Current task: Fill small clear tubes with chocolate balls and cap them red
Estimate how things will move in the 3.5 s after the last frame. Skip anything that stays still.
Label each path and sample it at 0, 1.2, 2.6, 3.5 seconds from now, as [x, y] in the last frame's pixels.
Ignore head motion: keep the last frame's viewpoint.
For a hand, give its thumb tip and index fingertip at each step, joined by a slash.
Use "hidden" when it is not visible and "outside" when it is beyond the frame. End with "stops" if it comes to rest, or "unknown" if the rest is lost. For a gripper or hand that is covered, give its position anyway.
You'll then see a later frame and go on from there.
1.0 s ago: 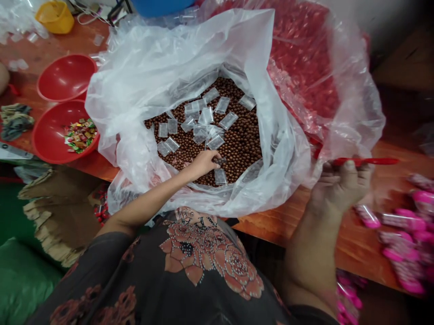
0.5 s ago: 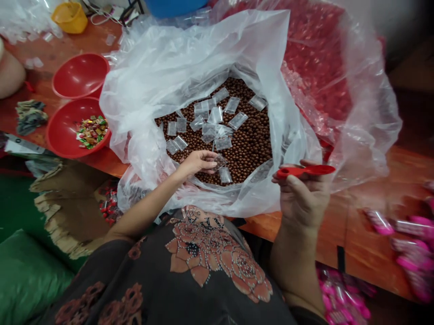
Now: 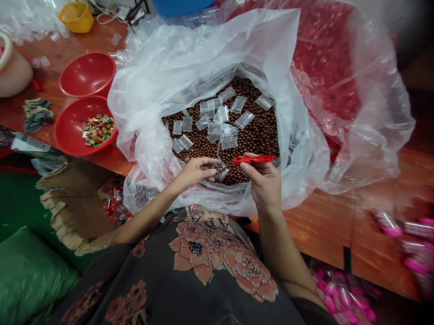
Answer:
small clear tube: [219, 167] [217, 168] [221, 178] [218, 186]
red plastic cap: [253, 160] [243, 163] [227, 168] [223, 175]
left hand: [216, 172]/[221, 163] [215, 173]/[219, 164] [222, 177]/[223, 169] [212, 162]/[225, 163]
right hand: [242, 165]/[246, 156] [238, 166]/[236, 157] [218, 190]/[229, 165] [226, 183]/[227, 168]

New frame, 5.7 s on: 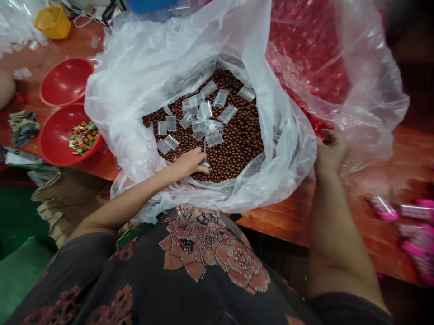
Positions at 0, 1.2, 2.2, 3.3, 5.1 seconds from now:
small clear tube: [204, 167] [223, 169] [211, 170] [214, 178] hidden
red plastic cap: hidden [246, 157] [209, 164] [208, 169] hidden
left hand: [207, 172]/[205, 165] [219, 172]/[225, 163] [210, 173]/[216, 168] [199, 162]/[224, 167] [119, 143]/[124, 137]

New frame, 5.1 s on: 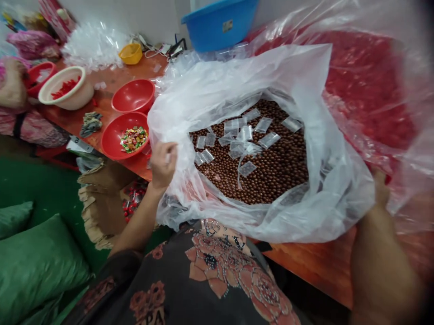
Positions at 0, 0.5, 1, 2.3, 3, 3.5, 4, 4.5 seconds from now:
small clear tube: [207, 156] [215, 158] [234, 160] [252, 183] [250, 187] [252, 187] [247, 199] [244, 203]
red plastic cap: hidden hidden [388, 170] [266, 179] [260, 183] [262, 185] [250, 187] [252, 190]
left hand: [175, 148]/[178, 144] [218, 164]/[219, 157] [232, 169]/[232, 164] [248, 190]/[250, 182] [251, 191]/[253, 183] [254, 193]/[258, 184] [249, 177]/[256, 185] [241, 174]/[258, 182]

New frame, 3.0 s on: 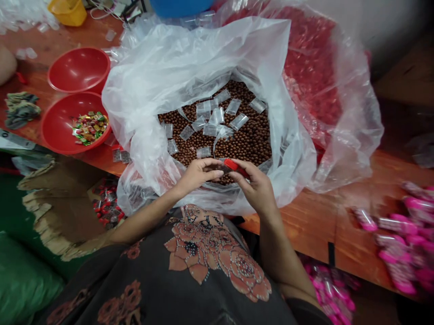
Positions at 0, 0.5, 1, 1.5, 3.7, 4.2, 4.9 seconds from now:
small clear tube: [223, 169] [225, 169] [221, 181] [218, 185] [109, 157] stops
small clear tube: [210, 130] [210, 130] [210, 130] [210, 130] [210, 130] [210, 135] [220, 155]
red plastic cap: [231, 164] [233, 166] [223, 170] [225, 172] [108, 149] stops
left hand: [224, 173]/[226, 165] [227, 175]/[230, 166] [222, 160]/[228, 166] [214, 157]/[230, 164] [200, 159]/[200, 155] [213, 154]/[213, 151] [217, 160]/[215, 154]
right hand: [232, 175]/[230, 159] [240, 175]/[236, 161] [213, 185]/[221, 164] [235, 173]/[234, 163] unknown

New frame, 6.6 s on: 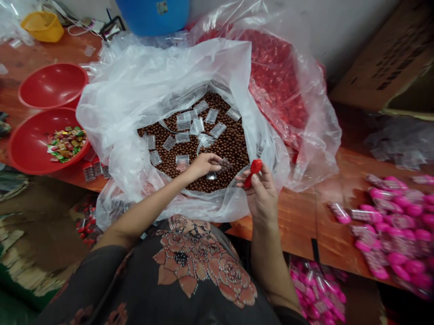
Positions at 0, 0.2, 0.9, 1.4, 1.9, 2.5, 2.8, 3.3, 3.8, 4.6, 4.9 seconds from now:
small clear tube: [224, 166] [223, 169] [217, 174] [216, 173] [213, 175] [210, 176] [208, 177] [208, 176] [207, 177] [201, 187] [201, 191]
red plastic cap: [254, 171] [248, 169] [226, 167] [228, 166] [232, 168] [225, 166] [223, 171] [223, 168] [215, 172] [210, 176] [205, 179]
left hand: [221, 169]/[223, 163] [218, 173]/[220, 165] [212, 180]/[215, 171] [212, 177]/[215, 169] [209, 180]/[212, 171] [206, 181]/[209, 172] [205, 181]/[210, 173] [204, 181]/[209, 172] [206, 182]/[209, 174] [197, 165]/[210, 168] [196, 164]/[216, 174]
right hand: [252, 176]/[257, 162] [247, 174]/[252, 158] [225, 179]/[226, 159] [229, 175]/[230, 158] [230, 175]/[229, 164] [227, 171]/[223, 167] [224, 177]/[222, 168] [226, 173]/[222, 169] [210, 187]/[211, 166] [220, 177]/[220, 169] [196, 200]/[202, 170]

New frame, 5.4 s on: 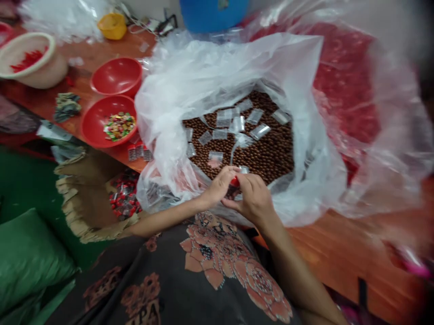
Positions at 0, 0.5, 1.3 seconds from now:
small clear tube: [233, 190] [136, 156] hidden
red plastic cap: [235, 181] [132, 147] hidden
left hand: [234, 171]/[241, 172] [121, 143]/[140, 144] [135, 148]/[139, 147]
right hand: [223, 197]/[233, 173] [246, 186]/[257, 167] [229, 195]/[230, 182]

